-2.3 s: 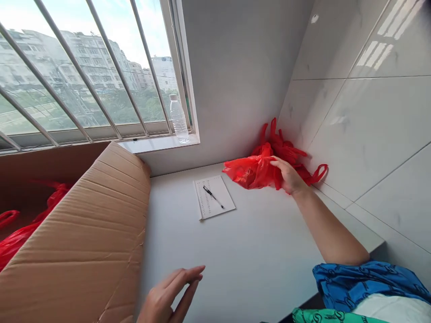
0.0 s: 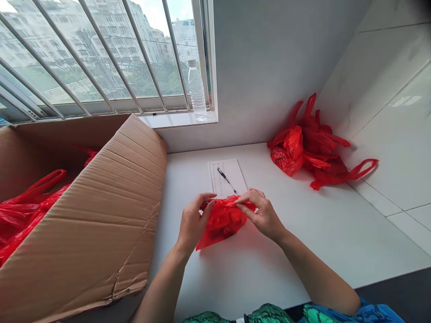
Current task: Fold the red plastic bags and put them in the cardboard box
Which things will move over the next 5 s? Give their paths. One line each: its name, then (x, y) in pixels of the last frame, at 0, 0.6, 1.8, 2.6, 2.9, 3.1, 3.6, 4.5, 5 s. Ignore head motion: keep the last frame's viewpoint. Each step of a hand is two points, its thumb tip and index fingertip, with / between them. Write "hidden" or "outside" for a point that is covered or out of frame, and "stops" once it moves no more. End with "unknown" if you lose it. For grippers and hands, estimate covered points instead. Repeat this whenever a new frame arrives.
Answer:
red plastic bag with snack packets: (222, 222) (224, 222) (233, 214) (235, 219) (239, 221) (238, 223) (230, 213) (230, 227) (230, 227)
left hand: (213, 202)/(214, 198) (219, 209)/(223, 205) (224, 203)/(223, 195) (214, 212)/(210, 230) (212, 224)/(226, 222) (206, 234)/(222, 211) (233, 226)/(235, 230) (218, 217)/(225, 208) (214, 209)/(220, 206)
right hand: (240, 204)/(237, 206) (239, 204)/(239, 197) (255, 193)/(257, 184) (261, 189)/(252, 188) (260, 191)/(250, 189) (257, 197)/(245, 200) (243, 220)/(237, 222) (240, 212)/(235, 212) (239, 205)/(230, 202)

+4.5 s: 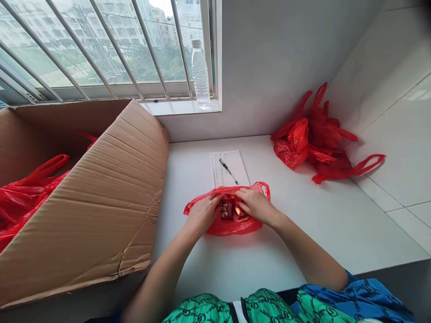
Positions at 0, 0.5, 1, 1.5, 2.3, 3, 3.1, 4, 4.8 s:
red snack packet with gold character: hidden (222, 193) (228, 190) (227, 201) (230, 200) (230, 203) (230, 203) (239, 196) (239, 196)
dark red snack packet with white logo: (227, 210) (227, 210) (227, 210) hidden hidden hidden hidden (227, 209) (220, 204)
left hand: (218, 205)/(225, 197) (216, 197)/(221, 195) (214, 197)/(218, 198) (216, 197)/(220, 195) (222, 202)/(221, 211) (218, 199)/(216, 212) (218, 199)/(216, 212) (224, 208)/(223, 204) (214, 206)/(226, 202)
right hand: (240, 202)/(235, 201) (240, 194)/(231, 191) (236, 195)/(234, 189) (232, 201)/(227, 197) (237, 194)/(241, 200) (236, 196)/(238, 204) (236, 196)/(238, 204) (246, 193)/(247, 198) (247, 193)/(241, 193)

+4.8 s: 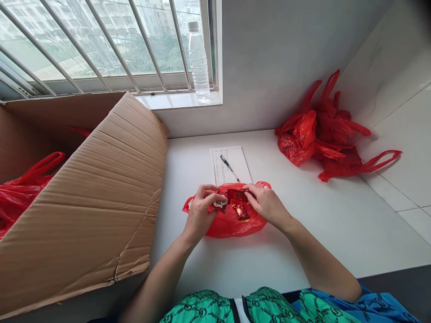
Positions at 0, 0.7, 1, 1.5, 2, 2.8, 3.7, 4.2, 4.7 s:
red plastic bag with snack packets: (232, 218) (233, 218) (233, 217) (228, 217) (228, 215) (232, 215) (234, 214) (240, 204) (245, 200)
dark red snack packet with white logo: (220, 204) (223, 208) (224, 213) (220, 215) (220, 215) (220, 215) hidden hidden hidden
left hand: (214, 207)/(226, 202) (215, 212)/(220, 213) (213, 220)/(222, 219) (214, 204)/(221, 192) (216, 197)/(221, 193) (215, 197)/(219, 191) (185, 208)/(179, 193) (177, 147)/(167, 137) (246, 176)/(233, 143)
right hand: (248, 192)/(241, 192) (251, 192)/(245, 193) (252, 194)/(246, 195) (246, 197)/(237, 194) (242, 199)/(240, 197) (264, 180)/(260, 178) (285, 188)/(285, 188) (292, 149)/(284, 122) (254, 151)/(233, 158)

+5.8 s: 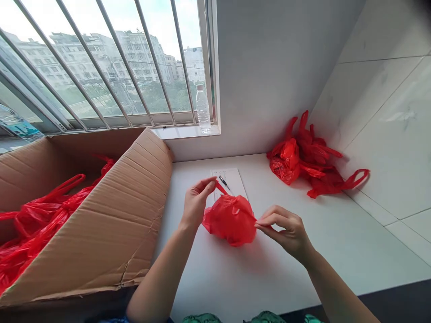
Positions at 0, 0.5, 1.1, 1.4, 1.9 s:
red plastic bag with snack packets: (230, 220) (229, 230) (231, 234) stops
left hand: (215, 183)/(215, 179) (200, 216)/(200, 208) (229, 226)/(227, 208) stops
right hand: (262, 226)/(260, 227) (274, 235)/(272, 209) (230, 237)/(229, 203) (229, 239)/(227, 206) (228, 240)/(226, 209)

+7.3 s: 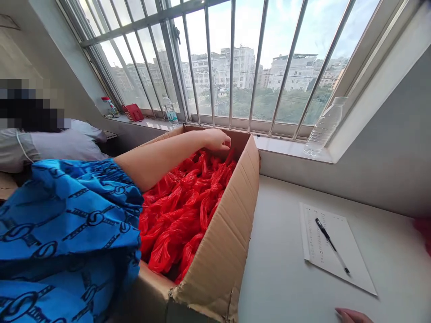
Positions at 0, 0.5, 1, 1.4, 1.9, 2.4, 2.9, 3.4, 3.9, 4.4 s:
red plastic bag: hidden hidden outside outside outside outside (388, 318) outside outside (369, 318)
left hand: (227, 152)/(230, 149) (254, 235)/(257, 219) unknown

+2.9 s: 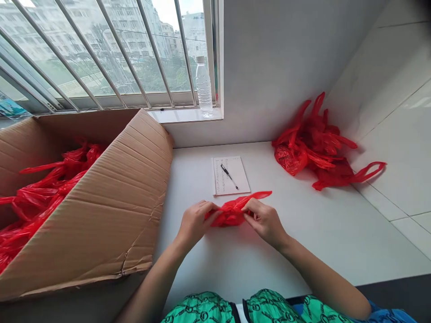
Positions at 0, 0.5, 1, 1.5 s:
red plastic bag: (233, 212) (232, 224) (233, 221) (230, 218)
left hand: (219, 210)/(217, 214) (227, 220)/(230, 212) (232, 224)/(231, 224) (229, 218)/(229, 221)
right hand: (248, 211)/(245, 215) (240, 219)/(243, 210) (242, 224)/(240, 223) (241, 222)/(237, 221)

